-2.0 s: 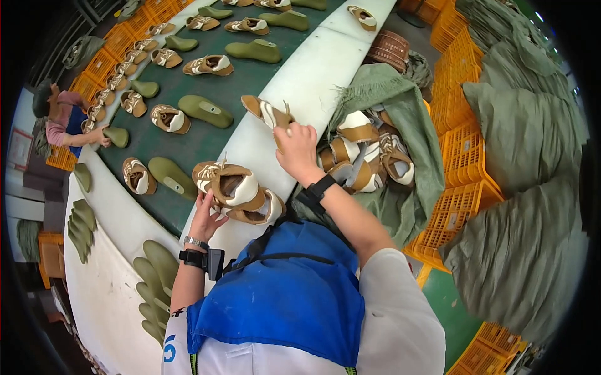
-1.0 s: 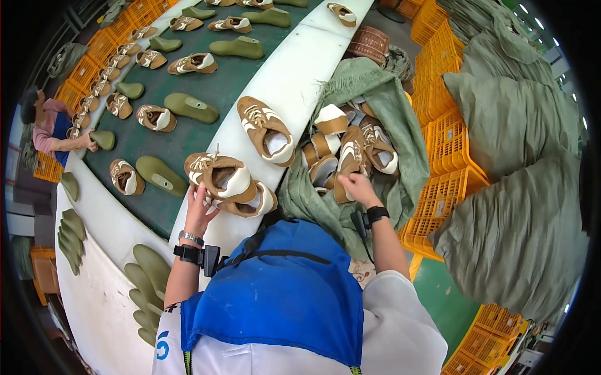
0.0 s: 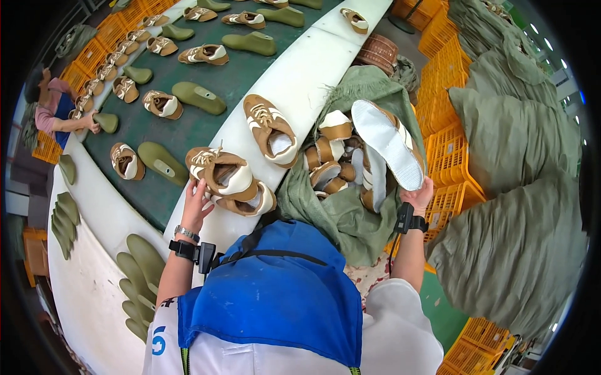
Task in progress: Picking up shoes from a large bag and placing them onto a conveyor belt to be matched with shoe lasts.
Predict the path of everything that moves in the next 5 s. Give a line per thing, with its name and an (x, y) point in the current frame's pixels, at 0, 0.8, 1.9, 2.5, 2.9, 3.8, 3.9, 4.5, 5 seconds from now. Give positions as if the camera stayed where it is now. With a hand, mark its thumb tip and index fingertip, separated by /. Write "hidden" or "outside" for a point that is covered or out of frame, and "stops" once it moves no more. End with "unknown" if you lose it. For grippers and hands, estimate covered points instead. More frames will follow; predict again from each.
brown sneaker with white stripes: (389, 142) (300, 161) (366, 135) stops
brown sneaker with white stripes: hidden hidden hidden hidden (345, 190) (300, 80) (283, 102) (292, 102) (292, 102)
left hand: (201, 181)/(197, 181) (209, 134)/(224, 140) (223, 197)/(222, 191) (218, 203)/(218, 197) (234, 200)/(234, 193) (230, 205)/(229, 198) (222, 210)/(221, 203) (229, 251)/(224, 242) (221, 243)/(218, 232)
right hand: (424, 175)/(414, 168) (380, 144)/(358, 139) (344, 177)/(355, 165) (331, 189)/(336, 180) (347, 209)/(355, 193) (317, 128)/(307, 125) (306, 135)/(303, 134) (333, 174)/(330, 171) (365, 182)/(376, 176)

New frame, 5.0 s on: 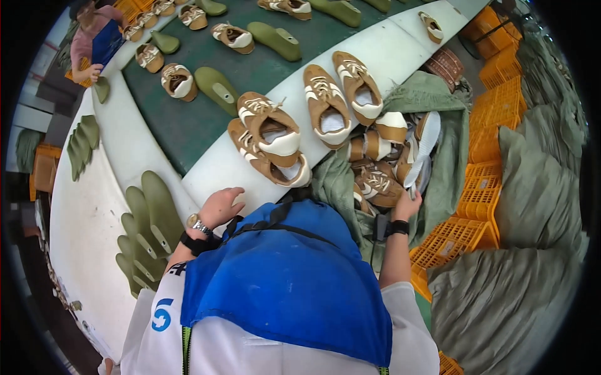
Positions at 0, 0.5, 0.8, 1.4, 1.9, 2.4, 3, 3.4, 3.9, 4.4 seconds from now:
brown sneaker with white stripes: (268, 125) (268, 125) (268, 125) (306, 128) (300, 129) stops
brown sneaker with white stripes: (378, 183) (379, 176) (384, 174) (379, 181) (410, 180) (404, 177) (252, 120) (172, 165) (158, 205) (157, 202)
left hand: (242, 204)/(243, 192) (250, 207)/(251, 195) (251, 190)/(250, 175) (312, 171)/(305, 155) (284, 162)/(284, 153) (287, 168)/(287, 159) (239, 149)/(219, 113) (158, 189)/(156, 177) (144, 217)/(129, 204) (156, 226)/(151, 219)
right hand: (401, 190)/(413, 187) (385, 186)/(384, 193) (402, 179)/(398, 190) (391, 187)/(395, 197) (448, 186)/(439, 175) (444, 170)/(430, 160) (282, 126)/(295, 79) (188, 176)/(168, 174) (164, 199)/(145, 194) (166, 199)/(151, 188)

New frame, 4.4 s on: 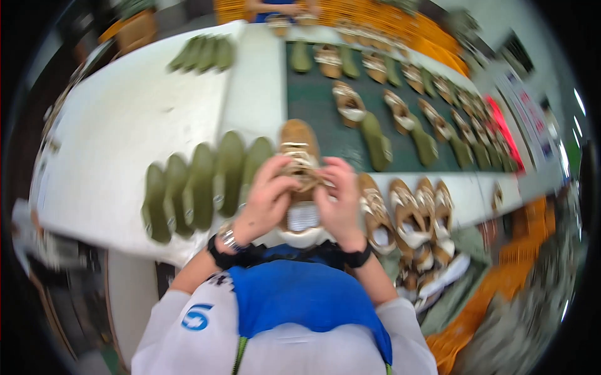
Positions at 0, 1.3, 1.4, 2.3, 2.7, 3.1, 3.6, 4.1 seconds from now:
brown sneaker with white stripes: (300, 180) (291, 194) (290, 194) (282, 190) (284, 188) (314, 198) stops
olive green shoe last: (256, 164) (256, 164) (256, 164) (256, 164) (256, 164) (256, 164) (253, 177) (298, 118)
left hand: (286, 197)/(296, 188) (283, 191)/(285, 188) (284, 194)/(285, 191) (264, 181)/(272, 175) (273, 196)/(278, 181) (218, 207)/(210, 188) (231, 212)/(223, 184) (229, 215)/(221, 186)
right hand: (320, 187)/(323, 170) (300, 196)/(298, 183) (298, 196)/(298, 183) (276, 232)/(281, 213) (289, 238)/(287, 222) (324, 243)/(327, 234) (235, 217)/(241, 207) (310, 117)/(310, 115)

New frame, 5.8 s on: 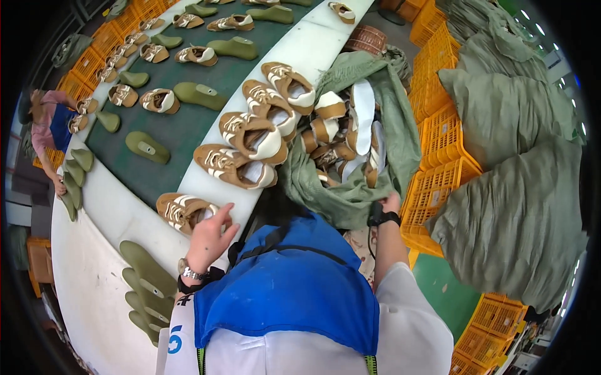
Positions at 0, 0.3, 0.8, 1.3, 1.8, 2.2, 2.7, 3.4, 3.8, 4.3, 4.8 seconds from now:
large green woven bag: (352, 141) (379, 139) (392, 133) (400, 133) (398, 122) (414, 92) (409, 119) (400, 123) (399, 126) (403, 123) (395, 117)
left hand: (239, 227)/(234, 204) (284, 203)/(284, 184) (305, 176)/(300, 174) (329, 206)/(331, 204) (315, 183)/(318, 180) (352, 147)/(351, 145) (361, 86)/(357, 83) (345, 149)/(340, 137) (393, 186)/(379, 179) (385, 234)/(389, 235) (383, 225)/(390, 225)
right hand: (400, 194)/(396, 192) (484, 179)/(482, 168) (503, 184)/(497, 171) (505, 178)/(498, 167) (495, 165)/(488, 150) (392, 168)/(383, 162) (482, 113)/(480, 107) (413, 136)/(411, 132) (426, 109)/(421, 103) (408, 174)/(405, 165) (385, 153)/(383, 158)

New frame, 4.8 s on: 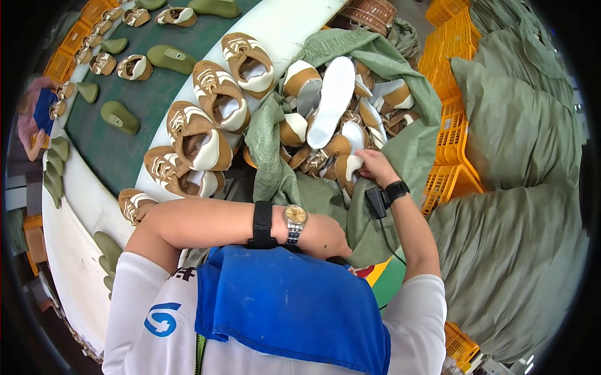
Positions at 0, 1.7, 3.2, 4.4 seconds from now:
large green woven bag: (344, 145) (329, 119) (307, 137) (342, 128)
left hand: (325, 255)/(335, 253) (286, 168)/(294, 144) (170, 263)/(166, 246) (169, 286)/(167, 270)
right hand: (357, 150)/(355, 153) (327, 117)/(331, 100) (293, 94)/(301, 75) (313, 159)/(302, 162)

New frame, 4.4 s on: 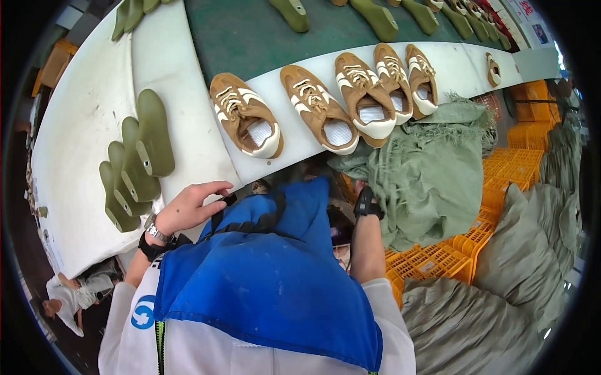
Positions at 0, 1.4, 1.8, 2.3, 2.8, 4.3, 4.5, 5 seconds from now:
brown sneaker with white stripes: (245, 115) (245, 115) (245, 115) (245, 115) (245, 115) (173, 67) (202, 42) outside
large green woven bag: (418, 173) (428, 166) (426, 164) (434, 163) (423, 160) (461, 127) stops
left hand: (220, 208)/(229, 189) (243, 177)/(250, 157) (241, 190)/(244, 169) (242, 187)/(246, 167) (233, 191)/(238, 169) (188, 82)/(180, 73) (176, 96)/(168, 86) (163, 162)/(143, 152)
right hand: (380, 179)/(368, 176) (365, 175)/(377, 161) (380, 158)/(381, 152) (432, 165)/(433, 155) (362, 167)/(360, 168) (225, 114)/(220, 100) (240, 68)/(242, 55) (285, 13)/outside

